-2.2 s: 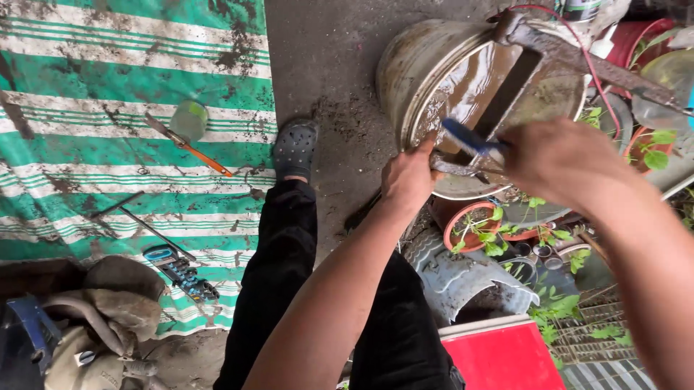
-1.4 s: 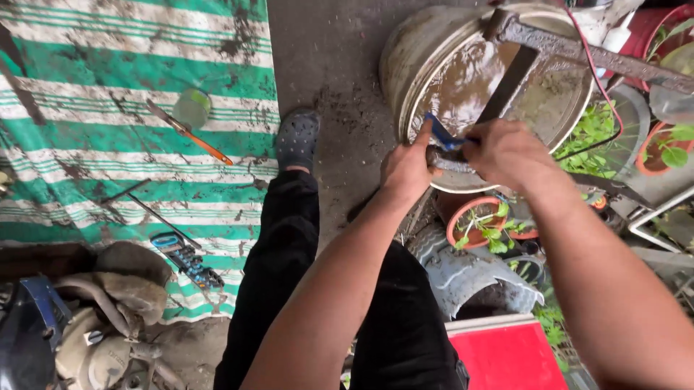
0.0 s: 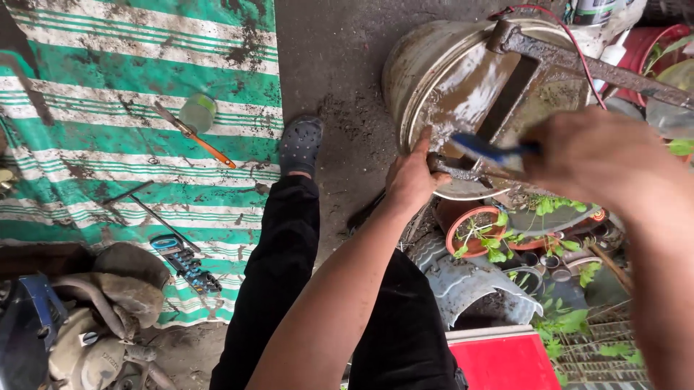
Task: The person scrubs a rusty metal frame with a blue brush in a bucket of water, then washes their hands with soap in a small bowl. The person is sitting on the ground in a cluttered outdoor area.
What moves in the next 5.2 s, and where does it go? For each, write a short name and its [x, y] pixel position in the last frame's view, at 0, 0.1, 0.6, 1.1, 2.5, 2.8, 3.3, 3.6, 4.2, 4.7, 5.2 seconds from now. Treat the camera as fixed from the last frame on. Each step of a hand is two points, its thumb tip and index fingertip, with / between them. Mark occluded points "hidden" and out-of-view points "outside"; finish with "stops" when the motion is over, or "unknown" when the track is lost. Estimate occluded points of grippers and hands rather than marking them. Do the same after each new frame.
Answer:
blue scrub brush: [493, 152] [482, 169] [455, 153] [465, 145] [450, 199] [437, 161] [475, 167] [528, 98] [515, 71] [488, 92] [527, 231]
rusty metal frame: [520, 103] [514, 103] [518, 99] [517, 106] [497, 140] [486, 136] [493, 119] [511, 123] stops
left hand: [448, 175]/[425, 125] [448, 176]/[430, 124] [450, 177]/[434, 131] [449, 179]/[444, 137] [420, 172]/[434, 153] [410, 165]/[418, 149] [398, 168]/[414, 135] [484, 151]/[457, 87] [465, 140]/[457, 94] [489, 94]/[481, 49] [462, 96]/[462, 83]
right hand: [524, 152]/[528, 167] [519, 166]/[516, 176] [505, 168]/[490, 179] [486, 181]/[490, 171] [439, 227]/[450, 213] [430, 201]/[442, 184] [466, 213]/[475, 191] [523, 142]/[530, 122] [518, 122]/[525, 96] [485, 124]/[476, 118] [527, 283]/[537, 253]

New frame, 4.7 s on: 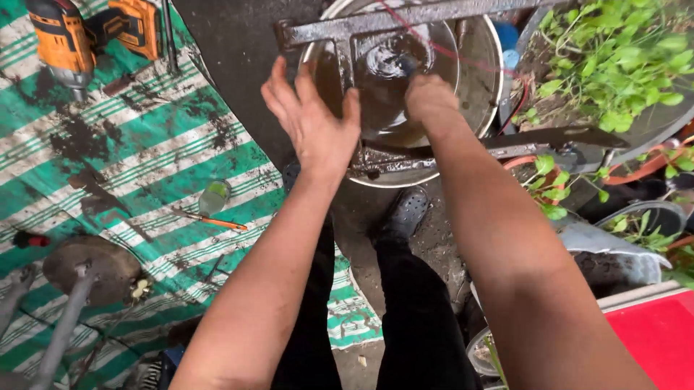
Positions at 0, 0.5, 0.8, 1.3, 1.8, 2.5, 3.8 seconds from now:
blue scrub brush: [410, 68] [500, 202] [504, 251] [449, 136] [365, 127] [377, 79] [336, 189]
left hand: [354, 94]/[315, 66] [394, 84]/[390, 72] [400, 103]/[395, 103] [398, 55]/[400, 50] [327, 102]/outside [317, 118]/outside [33, 344]/outside
right hand: [423, 100]/[419, 97] [522, 264]/[529, 221] [518, 300]/[526, 264] [471, 194]/[468, 172] [378, 149]/[368, 131] [369, 93]/[364, 90] [349, 251]/[360, 219]

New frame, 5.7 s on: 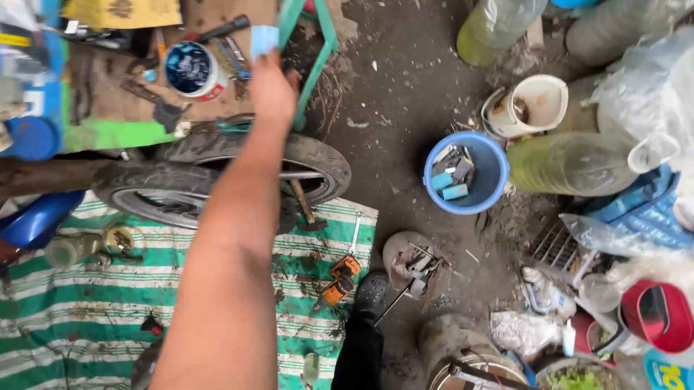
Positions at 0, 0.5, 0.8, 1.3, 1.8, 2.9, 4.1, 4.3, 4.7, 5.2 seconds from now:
blue scrub brush: hidden hidden hidden outside outside outside [587, 357] [562, 326] [620, 351] outside
light blue soap bar: [264, 41] [258, 37] [344, 128] hidden hidden [534, 316] [526, 325] [500, 307] [473, 250] [483, 287]
red oval plastic container: [657, 315] [657, 315] [657, 315] [657, 315] [657, 315] [684, 292] [574, 329] [548, 305] [507, 229] [521, 220]
dark grey water dipper with handle: hidden hidden hidden hidden hidden [653, 314] [653, 314] [653, 314] [653, 314] [689, 352]
left hand: [291, 76]/[273, 53] [260, 50]/[238, 10] [339, 145]/[339, 103] [299, 383]/[291, 361] unknown

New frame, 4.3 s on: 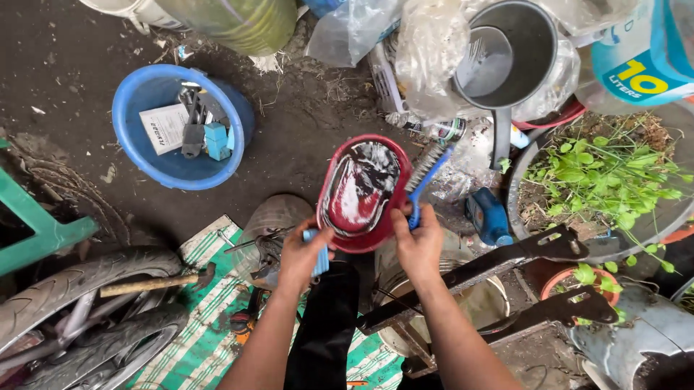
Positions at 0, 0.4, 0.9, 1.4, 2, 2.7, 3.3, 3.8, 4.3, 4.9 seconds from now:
blue scrub brush: [425, 180] [524, 128] [591, 157] [527, 239] [684, 386] [455, 333] [476, 359] outside outside [394, 361]
light blue soap bar: [318, 251] [315, 161] [318, 220] [280, 324] [278, 344] outside outside outside outside [408, 388]
red oval plastic container: [363, 193] [318, 100] [318, 74] stops
dark grey water dipper with handle: [504, 54] [504, 54] [557, 91] [616, 259] outside [484, 338] [447, 386] outside outside outside
left hand: [333, 229]/[323, 220] [316, 140]/[315, 143] [324, 192]/[322, 189] [279, 297]/[282, 289] [280, 317]/[282, 318] outside/[439, 386] outside outside outside outside/[408, 379]
right hand: [400, 213]/[406, 216] [476, 160]/[505, 160] [536, 195]/[564, 189] [529, 294]/[539, 280] [589, 373]/[630, 382] [496, 343]/[493, 340] [502, 370]/[487, 333] outside/[543, 371] outside [414, 351]/[397, 346]

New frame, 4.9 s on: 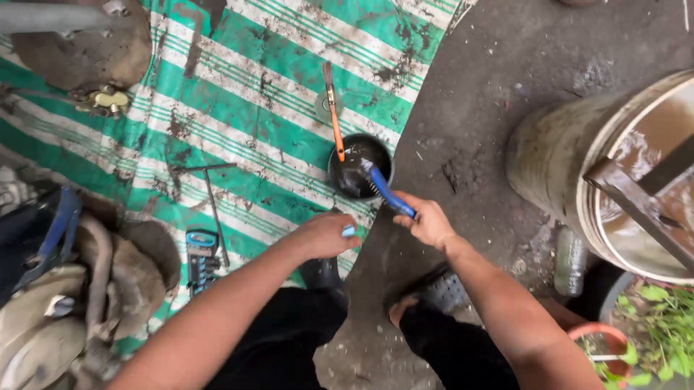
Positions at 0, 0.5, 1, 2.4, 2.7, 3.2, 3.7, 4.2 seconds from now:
blue scrub brush: [388, 193] [411, 118] [347, 85] stops
light blue soap bar: [348, 231] [366, 157] hidden hidden hidden hidden hidden hidden
dark grey water dipper with handle: [361, 167] [332, 178] stops
left hand: [363, 236]/[355, 227] [367, 172]/[365, 160] [354, 157]/[360, 166] [332, 153]/[337, 161] [325, 149]/[329, 161] [334, 149]/[344, 157] [315, 148]/[336, 157] [316, 151]/[326, 162]
right hand: [398, 220]/[395, 193] [410, 148]/[420, 134] [348, 154]/[361, 155] [334, 161]/[331, 162] [328, 153]/[343, 143] [325, 164]/[326, 160] [323, 149]/[318, 149] [331, 159]/[338, 147]

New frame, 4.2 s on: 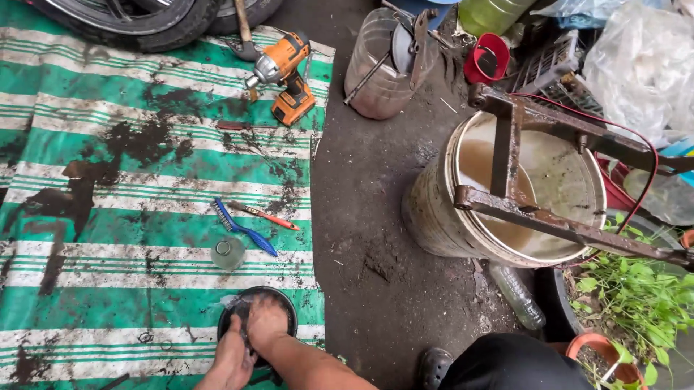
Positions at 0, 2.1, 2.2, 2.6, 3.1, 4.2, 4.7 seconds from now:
right hand: [255, 314]/[259, 299] [236, 322]/[227, 331] [238, 309]/[239, 339] [241, 299]/[251, 312] [266, 321]/[271, 312] [250, 253]/[260, 248] [263, 357]/[259, 343]

